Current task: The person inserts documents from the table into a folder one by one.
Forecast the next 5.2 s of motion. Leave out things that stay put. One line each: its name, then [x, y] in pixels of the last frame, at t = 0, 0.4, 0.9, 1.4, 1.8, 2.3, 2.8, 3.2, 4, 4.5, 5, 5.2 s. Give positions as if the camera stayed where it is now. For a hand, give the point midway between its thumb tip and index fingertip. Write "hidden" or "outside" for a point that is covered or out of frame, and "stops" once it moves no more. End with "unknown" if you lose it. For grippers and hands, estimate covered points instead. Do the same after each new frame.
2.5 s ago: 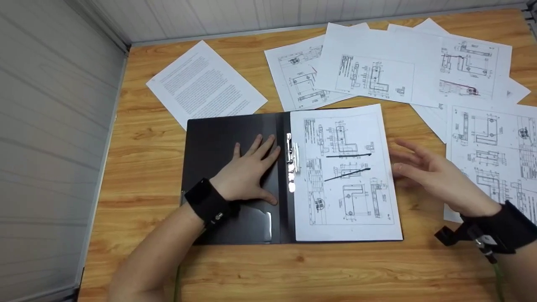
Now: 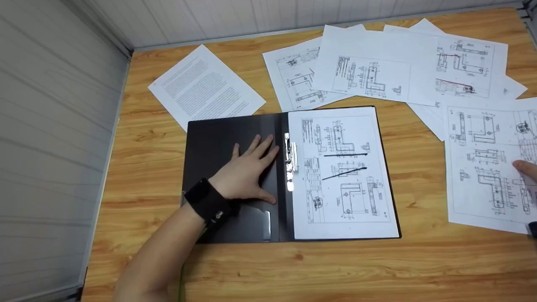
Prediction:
drawing sheet with two short red marks: hidden hidden hidden [454, 138] [381, 158] [353, 165] [345, 168] [344, 169] [346, 168] [343, 169] stops

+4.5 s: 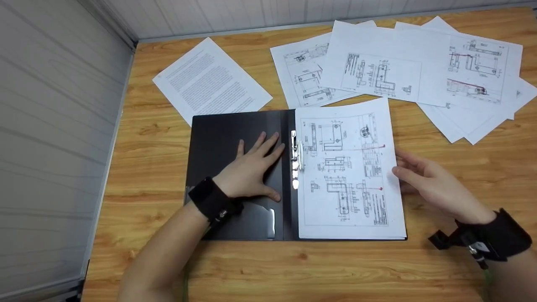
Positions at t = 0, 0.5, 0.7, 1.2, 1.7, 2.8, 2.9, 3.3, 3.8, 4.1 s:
printed text sheet: [212, 87] [212, 87] [212, 87] [212, 87] [211, 86] [210, 84] [214, 80] [208, 49] [227, 11] [325, 31]
right hand: [390, 156] [389, 158] [389, 158] [394, 155] [392, 148] [393, 151] [393, 152] [393, 152] [393, 147] [405, 141]

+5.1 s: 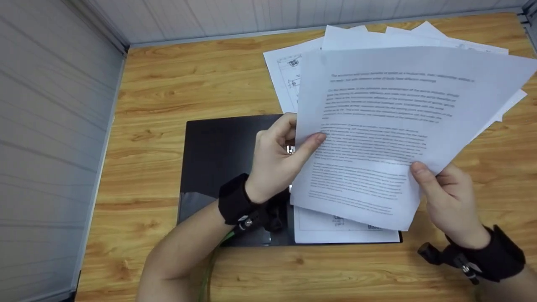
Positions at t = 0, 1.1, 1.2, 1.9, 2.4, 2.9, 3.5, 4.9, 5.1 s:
printed text sheet: [383, 130] [362, 172] [358, 173] [347, 175] [346, 172] stops
left hand: [318, 129] [282, 154] [283, 157] [284, 165] [283, 165] unknown
right hand: [409, 158] [388, 173] [383, 174] [373, 173] [370, 169] [368, 168] [366, 168] [385, 163] [386, 162]

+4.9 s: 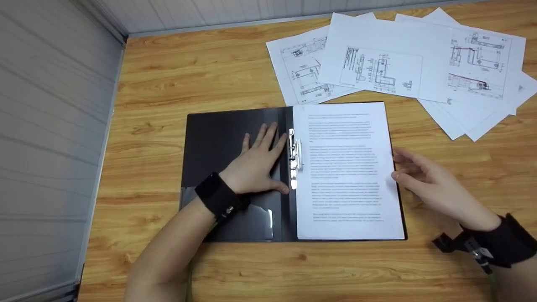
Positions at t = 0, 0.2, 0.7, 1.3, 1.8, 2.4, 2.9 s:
sheet with off-center bracket drawing: [385, 57] [385, 57] [385, 57] [384, 56] [384, 58] [386, 60] [401, 33]
right hand: [391, 159] [392, 158] [398, 130] [424, 61] [428, 59] [442, 59] [457, 44]

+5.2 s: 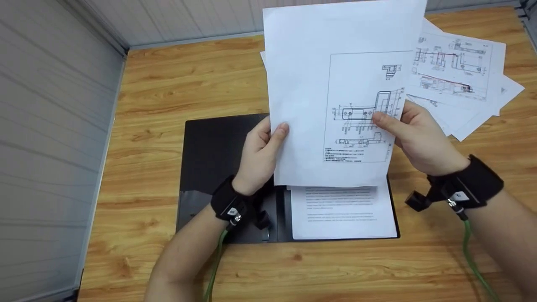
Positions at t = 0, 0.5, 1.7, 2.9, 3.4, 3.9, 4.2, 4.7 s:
sheet with off-center bracket drawing: [337, 96] [348, 108] [347, 170] [341, 171] stops
left hand: [286, 119] [290, 126] [279, 167] [280, 168] unknown
right hand: [368, 109] [378, 112] [377, 162] [367, 163] [368, 160] [389, 149] [369, 170] [366, 178]

